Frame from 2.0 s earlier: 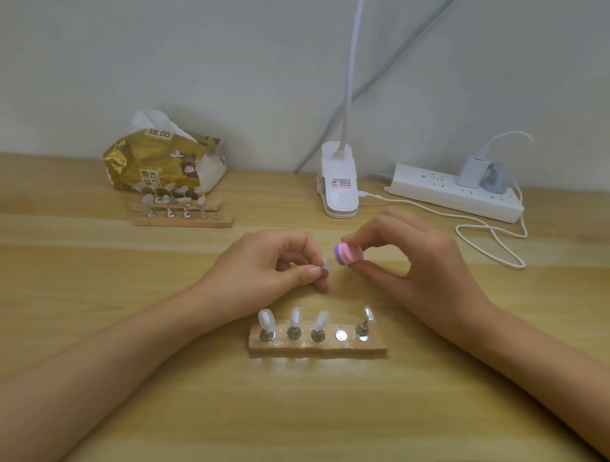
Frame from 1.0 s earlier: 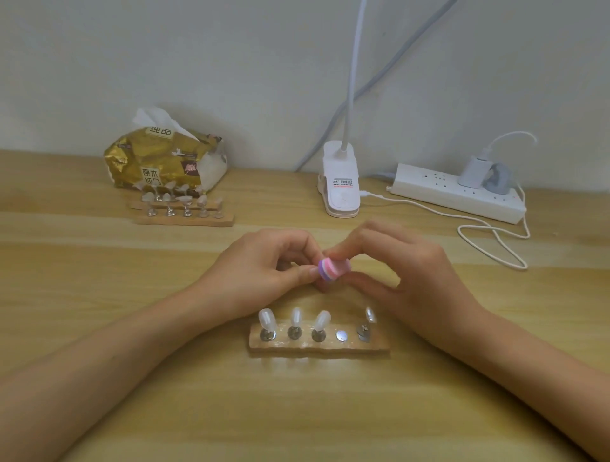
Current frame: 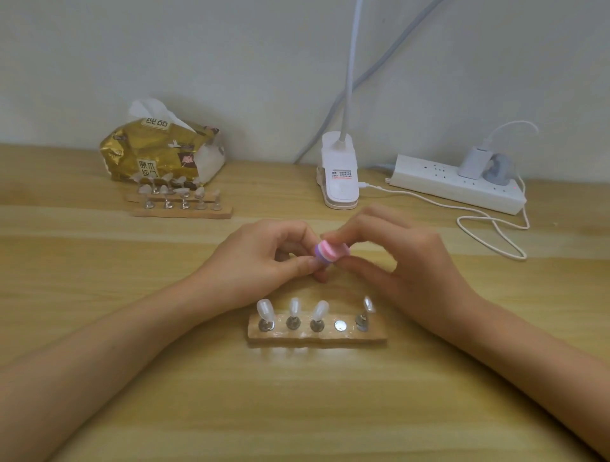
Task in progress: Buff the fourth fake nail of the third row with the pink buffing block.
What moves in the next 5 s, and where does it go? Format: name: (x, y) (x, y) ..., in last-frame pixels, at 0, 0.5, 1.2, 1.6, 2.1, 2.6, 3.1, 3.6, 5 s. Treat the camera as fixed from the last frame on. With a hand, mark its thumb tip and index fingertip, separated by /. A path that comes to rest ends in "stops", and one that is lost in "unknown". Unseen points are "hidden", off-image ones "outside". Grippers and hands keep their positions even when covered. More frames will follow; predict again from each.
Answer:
pink and purple buffing block: (331, 251) (331, 257) (343, 242) (348, 244) (349, 249) (349, 242) (342, 243) (328, 255) (329, 244)
fake nail on metal peg: hidden hidden (326, 261) (328, 261) (325, 257) (319, 249) (324, 255) hidden hidden
left hand: (326, 263)/(324, 264) (326, 261)/(324, 264) (329, 265)/(324, 266) (324, 266)/(326, 267) (323, 262)/(326, 266) (322, 258)/(315, 253) (329, 264)/(323, 261) (329, 257)/(327, 253) (328, 254)/(328, 251)
right hand: (339, 256)/(336, 246) (337, 257)/(336, 249) (343, 252)/(345, 243) (346, 253)/(351, 246) (349, 254)/(355, 250) (350, 249)/(351, 242) (342, 250)/(340, 239) (337, 250)/(334, 242) (338, 248)/(330, 233)

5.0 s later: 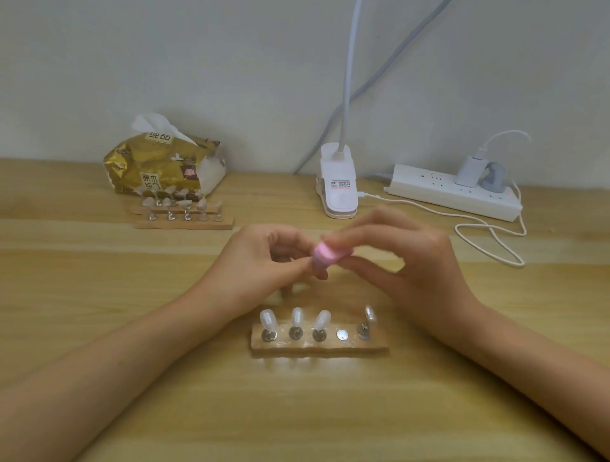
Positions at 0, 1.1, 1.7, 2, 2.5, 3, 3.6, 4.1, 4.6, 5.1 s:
pink and purple buffing block: (330, 253) (330, 250) (317, 266) (326, 254) (352, 235) (343, 243) (346, 248) (367, 231) (350, 261) (355, 259)
fake nail on metal peg: hidden hidden hidden hidden (328, 253) (326, 255) (328, 257) (323, 244) (348, 244) (342, 323)
left hand: (329, 263)/(329, 260) (326, 262)/(331, 259) (323, 266)/(328, 256) (331, 263)/(330, 257) (325, 262)/(327, 259) (328, 261)/(325, 258) (328, 262)/(326, 262) (319, 246)/(321, 250) (361, 258)/(354, 255) (346, 328)/(360, 287)
right hand: (339, 258)/(330, 242) (338, 253)/(331, 238) (329, 257)/(322, 249) (335, 254)/(327, 243) (353, 240)/(347, 228) (346, 250)/(342, 238) (347, 252)/(345, 240) (366, 238)/(367, 233) (346, 266)/(346, 261) (347, 266)/(341, 259)

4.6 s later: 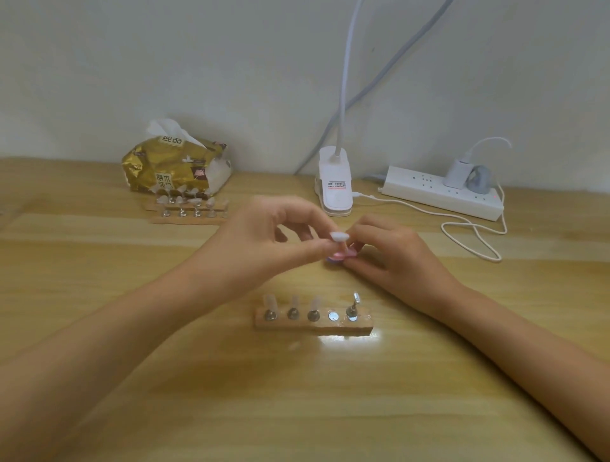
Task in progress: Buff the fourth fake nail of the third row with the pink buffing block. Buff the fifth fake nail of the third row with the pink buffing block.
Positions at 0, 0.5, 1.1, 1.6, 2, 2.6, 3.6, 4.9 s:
pink and purple buffing block: (342, 254) (348, 252) (339, 254) (333, 234) (315, 253) (330, 236) (318, 258) (334, 243)
fake nail on metal peg: (338, 238) (334, 307) stops
fake nail on metal peg: (355, 304) (355, 304) (358, 309) (309, 247) (312, 250) (315, 255) hidden (314, 262)
left hand: (347, 249)/(343, 247) (337, 310)/(348, 275) (359, 310)/(358, 309) (313, 256)/(310, 253) (313, 265)/(308, 264) (314, 264)/(313, 261) (312, 268)/(309, 270) (312, 269)/(311, 268)
right hand: (339, 259)/(339, 254) (341, 259)/(335, 252) (340, 259)/(331, 251) (333, 240)/(331, 229) (322, 256)/(316, 247) (329, 248)/(327, 240) (325, 257)/(321, 250) (333, 248)/(333, 244)

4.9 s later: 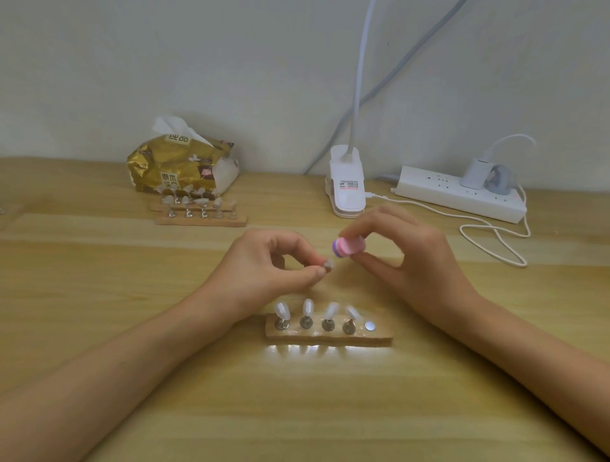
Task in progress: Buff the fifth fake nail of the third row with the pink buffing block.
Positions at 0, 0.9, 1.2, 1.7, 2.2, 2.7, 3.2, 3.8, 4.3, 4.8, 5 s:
pink and purple buffing block: (349, 246) (338, 252) (348, 252) (351, 255) (350, 250) (351, 248) (345, 251) (349, 255) (344, 259) (336, 255) (334, 264)
right hand: (348, 252)/(348, 247) (341, 258)/(341, 255) (346, 254)/(347, 251) (351, 258)/(352, 253) (348, 257)/(354, 253) (349, 255)/(353, 251) (346, 259)/(349, 252) (347, 260)/(350, 256) (343, 261)/(346, 260) (340, 262)/(342, 258) (338, 262)/(340, 256)

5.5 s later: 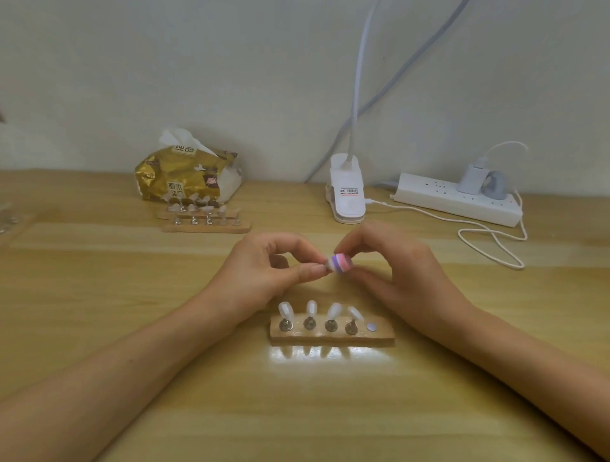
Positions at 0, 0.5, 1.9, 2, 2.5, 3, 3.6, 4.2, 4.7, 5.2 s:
pink and purple buffing block: (339, 263) (345, 255) (343, 246) (336, 265) (338, 260) (342, 249) (344, 251) (340, 266) (344, 258) (351, 247)
right hand: (344, 262)/(345, 257) (342, 259)/(345, 252) (339, 261)/(343, 244) (338, 271)/(339, 256) (338, 265)/(342, 250) (339, 264)/(343, 247) (340, 262)/(343, 250) (340, 264)/(342, 261) (343, 259)/(344, 257) (346, 255)/(347, 249)

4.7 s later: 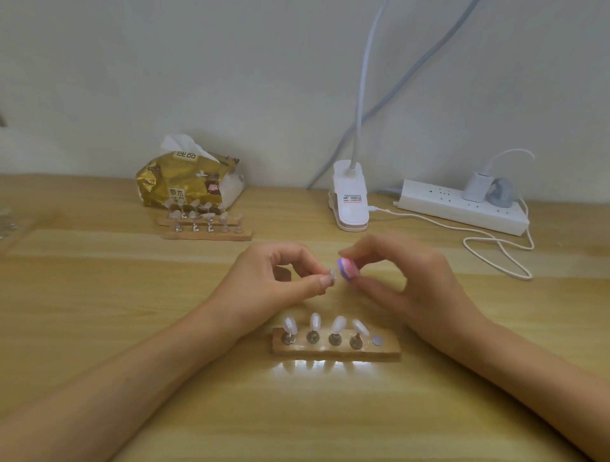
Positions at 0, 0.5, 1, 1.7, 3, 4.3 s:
pink and purple buffing block: (348, 268) (355, 257) (343, 278) (349, 269) (341, 262) (356, 263)
fake nail on metal peg: (359, 332) (359, 332) (359, 332) (359, 332) (359, 332) (384, 268)
fake nail on metal peg: (331, 276) (334, 280) (333, 279) (333, 276) (339, 269) (402, 264)
wooden nail display stand: (335, 345) (335, 345) (335, 345) (335, 345) (335, 345) (358, 271)
left hand: (336, 281)/(330, 287) (336, 282)/(334, 284) (334, 282)/(333, 284) (334, 283)/(332, 286) (314, 244)/(328, 256) (299, 220)/(337, 250)
right hand: (346, 269)/(348, 267) (349, 265)/(351, 259) (345, 275)/(348, 272) (349, 272)/(350, 268) (341, 277)/(337, 262) (393, 285)/(389, 265)

